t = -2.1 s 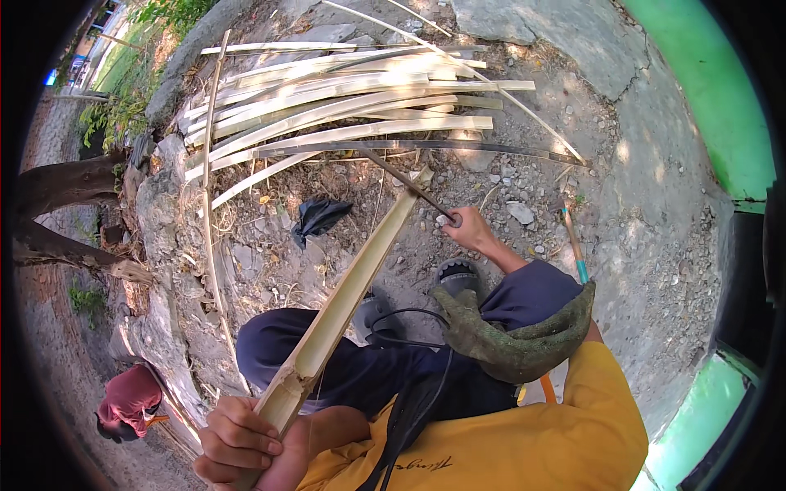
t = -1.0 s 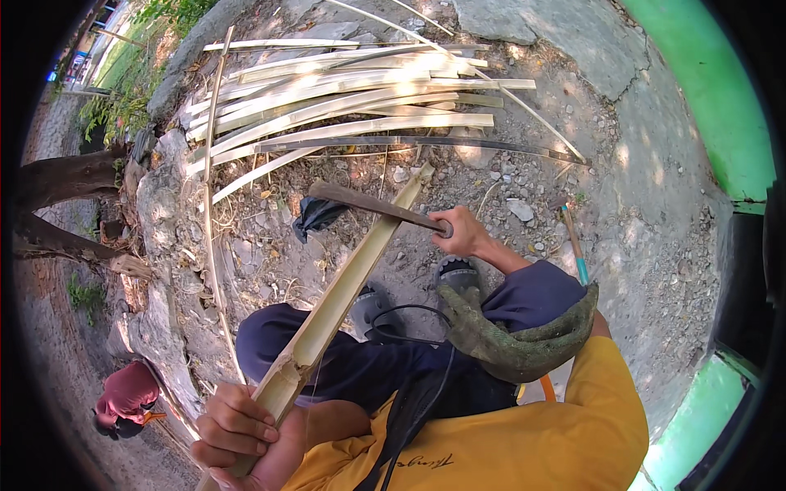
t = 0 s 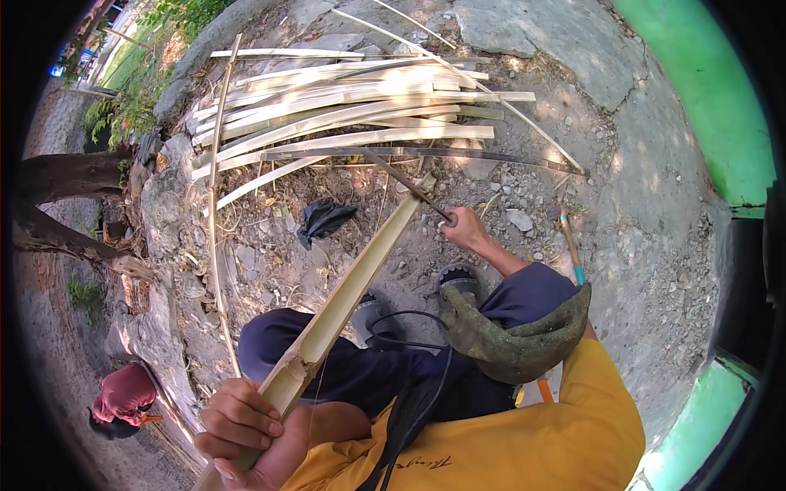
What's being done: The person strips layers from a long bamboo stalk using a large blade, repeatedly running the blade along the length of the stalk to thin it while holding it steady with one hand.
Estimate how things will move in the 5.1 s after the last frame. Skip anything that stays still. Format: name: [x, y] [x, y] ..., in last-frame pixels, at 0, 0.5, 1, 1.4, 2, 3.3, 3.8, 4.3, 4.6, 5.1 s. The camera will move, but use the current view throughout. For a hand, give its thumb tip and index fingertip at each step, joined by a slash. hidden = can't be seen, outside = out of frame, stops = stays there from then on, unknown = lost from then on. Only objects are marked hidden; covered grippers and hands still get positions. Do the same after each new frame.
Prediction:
long split bamboo stalk: [332, 317] [326, 316] [323, 318] [319, 319] [318, 324] [321, 322] [315, 312] [295, 298] [292, 303] [300, 319]
large dark machete: [411, 188] [404, 181] [399, 189] [406, 183] [380, 220] [375, 212] [380, 210] [427, 194] [431, 202] [409, 203]
left hand: [213, 464]/[241, 451] [212, 465]/[238, 450] [211, 458]/[237, 447] [211, 458]/[235, 445] [214, 467]/[237, 453] [216, 467]/[240, 453] [202, 454]/[229, 443] [171, 410]/[190, 405] [197, 390]/[192, 378] [179, 430]/[190, 430]
right hand: [439, 224]/[442, 217] [438, 224]/[439, 216] [435, 232]/[437, 221] [438, 227]/[441, 220] [434, 240]/[432, 229] [426, 234]/[424, 222] [428, 237]/[426, 227] [448, 237]/[451, 229] [453, 244]/[459, 234] [443, 244]/[448, 237]

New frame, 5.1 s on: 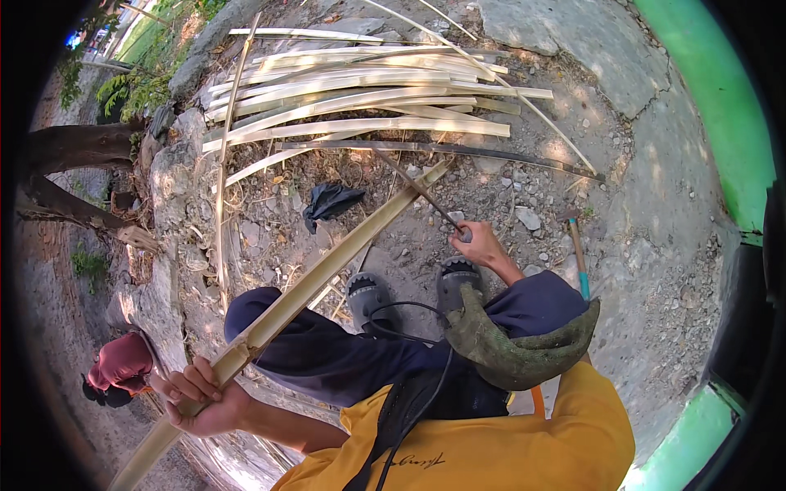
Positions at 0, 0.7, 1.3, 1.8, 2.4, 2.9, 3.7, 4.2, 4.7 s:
long split bamboo stalk: [298, 296] [338, 325] [342, 312] [340, 316] [339, 314] [342, 311] [337, 315] [339, 317] [342, 320]
large dark machete: [421, 191] [399, 225] [418, 208] [399, 211] [416, 209] [413, 215] [419, 217] [427, 206] [417, 217]
left hand: [165, 397]/[175, 397] outside/[212, 488] outside/[210, 479] outside/[215, 479] [180, 476]/[207, 470] [189, 485]/[211, 477] [200, 486]/[213, 467] [204, 489]/[216, 468] outside/[225, 477]
right hand: [451, 236]/[458, 229] [451, 262]/[453, 257] [455, 250]/[456, 245] [449, 248]/[450, 241] [448, 250]/[450, 245] [451, 254]/[453, 248] [455, 253]/[456, 248] [450, 247]/[453, 244] [452, 247]/[454, 242]

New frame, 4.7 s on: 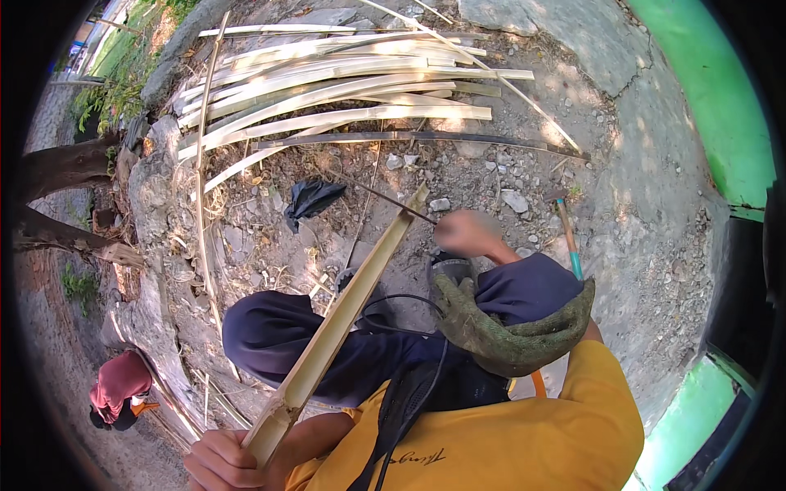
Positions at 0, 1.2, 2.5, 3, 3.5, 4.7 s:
long split bamboo stalk: [335, 324] [331, 329] [327, 320] [311, 328] [257, 275] [359, 323]
large dark machete: [403, 207] [400, 204] [419, 185] [427, 190] [421, 189] [441, 203]
left hand: outside outside outside/[225, 484] outside/[200, 470] [177, 455]/[105, 321] [172, 473]/[214, 451]
right hand: [441, 235]/[442, 230] [438, 236]/[441, 231] [443, 227]/[446, 228] [449, 228]/[454, 229] [443, 229]/[445, 225] [466, 250]/[470, 246]

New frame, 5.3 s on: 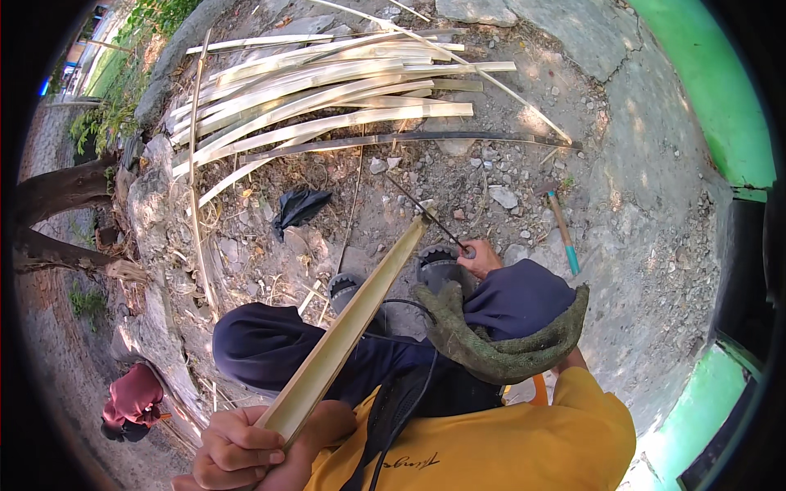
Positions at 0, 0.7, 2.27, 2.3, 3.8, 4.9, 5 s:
long split bamboo stalk: [345, 331] [346, 335] [338, 336] [337, 338] [329, 317] [316, 299] [312, 303]
large dark machete: [429, 215] [429, 212] [439, 211] [437, 209] [428, 212] [529, 232] [527, 234]
left hand: outside/[235, 489] outside outside/[235, 474] outside/[234, 474] [189, 465]/[221, 443] [158, 459]/[188, 441] [156, 457]/[186, 440]
right hand: [459, 254]/[463, 250] [456, 251]/[458, 242] [464, 246]/[468, 240] [463, 246]/[468, 240] [457, 257]/[460, 250] [535, 288]/[531, 285] [526, 293]/[522, 290]

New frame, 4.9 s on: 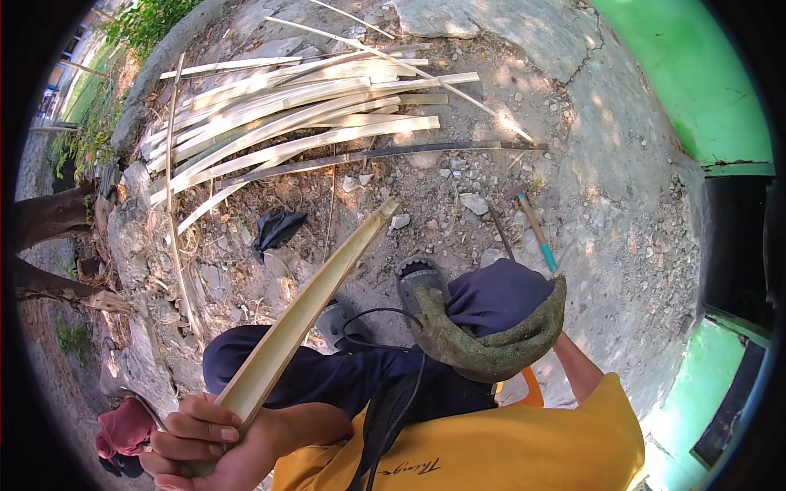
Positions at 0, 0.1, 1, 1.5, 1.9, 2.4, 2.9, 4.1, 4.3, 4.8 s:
long split bamboo stalk: [303, 311] [299, 314] [282, 325] [271, 334] [259, 346] [247, 352] [262, 359] [279, 333] [281, 335] [286, 337]
large dark machete: [502, 236] [500, 238] [485, 234] [437, 209] [378, 161] [359, 167] [357, 183] [422, 185] [421, 186] [416, 188]
pale grey stone: [474, 204] [474, 204] [436, 198] [390, 198] [390, 198] [388, 203] [375, 208] [381, 206] stops
left hand: [162, 480]/[190, 461] [160, 479]/[188, 460] [165, 486]/[189, 466] outside/[186, 475] outside/[185, 486] outside outside outside outside outside
right hand: [514, 288]/[510, 286] [506, 295]/[502, 292] [467, 310]/[460, 295] [457, 259]/[457, 251] [397, 208]/[413, 185] [392, 213]/[395, 184] [397, 216]/[391, 183] [437, 237]/[440, 215] [435, 237]/[439, 216] [433, 242]/[437, 219]

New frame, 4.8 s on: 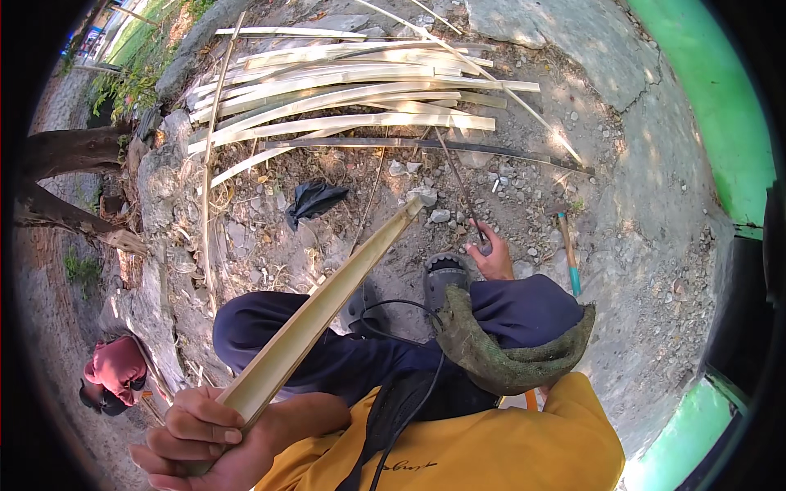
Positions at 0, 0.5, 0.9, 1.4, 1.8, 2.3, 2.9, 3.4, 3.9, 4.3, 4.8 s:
long split bamboo stalk: [317, 309] [315, 302] [320, 301] [352, 320] [361, 321] [360, 325] [352, 324] [345, 324] [338, 317] stops
large dark machete: [462, 187] [456, 195] [440, 204] [407, 223] [415, 220] [414, 215] [400, 208] [412, 195] [424, 195] [381, 211] [371, 212]
left hand: [157, 479]/[185, 460] [149, 470]/[179, 449] [159, 475]/[189, 452] outside outside outside outside outside outside/[243, 484] outside/[240, 479] outside/[243, 484]
right hand: [468, 243]/[477, 221] [469, 249]/[474, 229] [462, 258]/[457, 238] [462, 260]/[445, 244] [457, 257]/[444, 250] [453, 254]/[444, 250] [455, 252]/[452, 219] [453, 232]/[455, 207] [447, 238]/[453, 233] [429, 250]/[431, 235] [428, 249]/[432, 239]

